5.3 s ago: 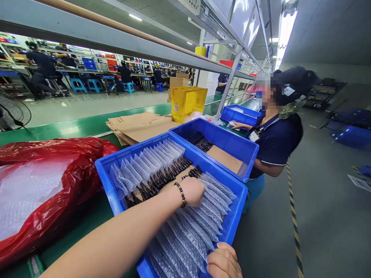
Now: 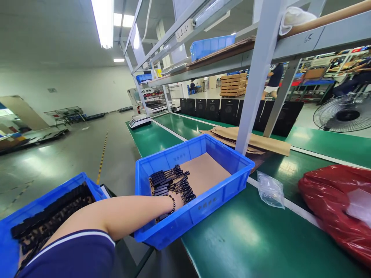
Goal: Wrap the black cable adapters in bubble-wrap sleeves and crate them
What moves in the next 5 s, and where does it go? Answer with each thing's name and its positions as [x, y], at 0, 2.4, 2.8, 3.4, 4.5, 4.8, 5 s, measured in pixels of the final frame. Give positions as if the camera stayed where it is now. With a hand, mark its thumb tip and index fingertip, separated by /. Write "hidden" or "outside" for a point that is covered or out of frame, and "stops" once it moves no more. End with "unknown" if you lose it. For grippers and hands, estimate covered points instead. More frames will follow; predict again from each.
bunch of black cable adapters: [177, 198] outside outside [289, 271] outside outside outside
left hand: [185, 206]/[185, 201] outside outside [257, 248]/[248, 233] [254, 248]/[248, 226] [253, 232]/[254, 224] [245, 231]/[248, 218]

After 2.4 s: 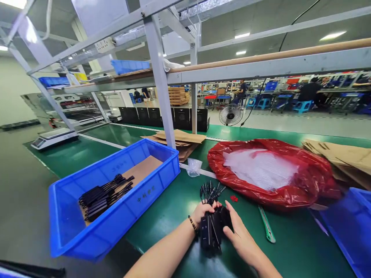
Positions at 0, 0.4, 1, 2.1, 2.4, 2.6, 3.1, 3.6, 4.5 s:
bunch of black cable adapters: [211, 222] [205, 212] [197, 210] [197, 223] [196, 219] [195, 218] [193, 215] [187, 213] [187, 236]
left hand: [215, 210]/[213, 209] [211, 209]/[211, 208] [177, 206]/[175, 201] [174, 206]/[175, 196] [174, 197]/[179, 193] [168, 198]/[174, 191] [180, 197]/[180, 188] [180, 228]/[177, 200] [180, 244]/[182, 231]
right hand: [219, 225]/[224, 202] [204, 236]/[210, 196] [199, 239]/[204, 199] [195, 245]/[193, 212] [182, 252]/[180, 210] [180, 249]/[182, 205] [185, 244]/[179, 201] [186, 239]/[174, 199] [190, 201]/[187, 175]

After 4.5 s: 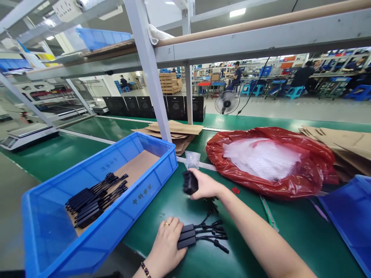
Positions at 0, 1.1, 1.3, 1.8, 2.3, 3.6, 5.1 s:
bunch of black cable adapters: [190, 235] [193, 230] [191, 224] [199, 208] [195, 208] [196, 185] [198, 182]
bunch of black cable adapters: [96, 210] [96, 210] [96, 210] [96, 210] [96, 210] [96, 210] [103, 205]
left hand: [183, 244]/[185, 230] [184, 235]/[189, 227] [181, 229]/[187, 221] [195, 215]/[206, 207] [190, 216]/[193, 202] [179, 166]/[181, 161] [124, 198]/[120, 187]
right hand: [192, 200]/[187, 171] [191, 196]/[185, 177] [190, 199]/[185, 176] [247, 190]/[244, 189] [244, 196]/[239, 196] [201, 166]/[203, 164] unknown

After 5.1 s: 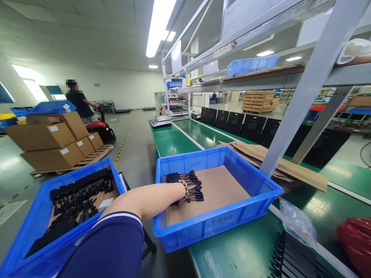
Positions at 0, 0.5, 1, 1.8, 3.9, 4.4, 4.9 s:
bunch of black cable adapters: [184, 192] [191, 183] [200, 171] outside hidden hidden outside
bunch of black cable adapters: [177, 179] [177, 179] [177, 179] hidden [181, 178] [193, 174] [214, 167]

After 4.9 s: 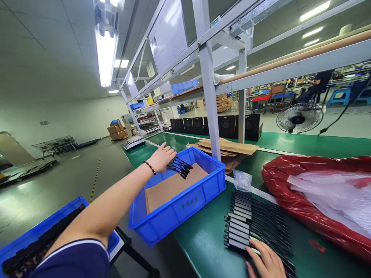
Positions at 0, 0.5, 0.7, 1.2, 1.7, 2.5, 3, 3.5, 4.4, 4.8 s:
bunch of black cable adapters: [250, 207] [250, 207] [250, 207] [250, 207] [250, 207] [251, 209] [248, 203] [242, 203] [251, 201] [251, 201]
bunch of black cable adapters: [246, 236] [247, 234] [247, 234] [247, 234] [247, 234] [247, 234] [247, 234] [241, 230] [249, 225] [249, 225]
bunch of black cable adapters: [173, 163] [223, 224] [240, 264] outside outside [242, 263] [241, 255] [240, 258] [246, 252] [240, 252]
left hand: [167, 165]/[176, 156] [225, 212]/[246, 219] [223, 272]/[249, 255] outside [241, 252]/outside [256, 202]/[254, 193] [238, 182]/[240, 178] [229, 188]/[234, 183] [275, 258]/[280, 268] outside
right hand: [248, 261]/[243, 246] [275, 234]/[249, 210] outside/[233, 269] outside outside/[246, 267] outside/[236, 236] [242, 234]/[250, 214] [248, 198]/[246, 190] [318, 244]/[318, 244] [323, 247]/[322, 249]

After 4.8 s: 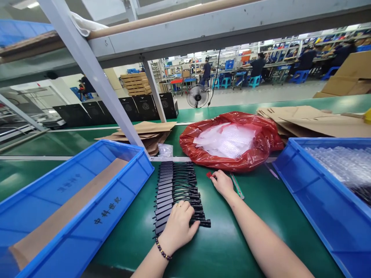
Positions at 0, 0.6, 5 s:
right hand: [212, 177]/[212, 178] [213, 177]/[213, 177] [210, 194]/[210, 196]

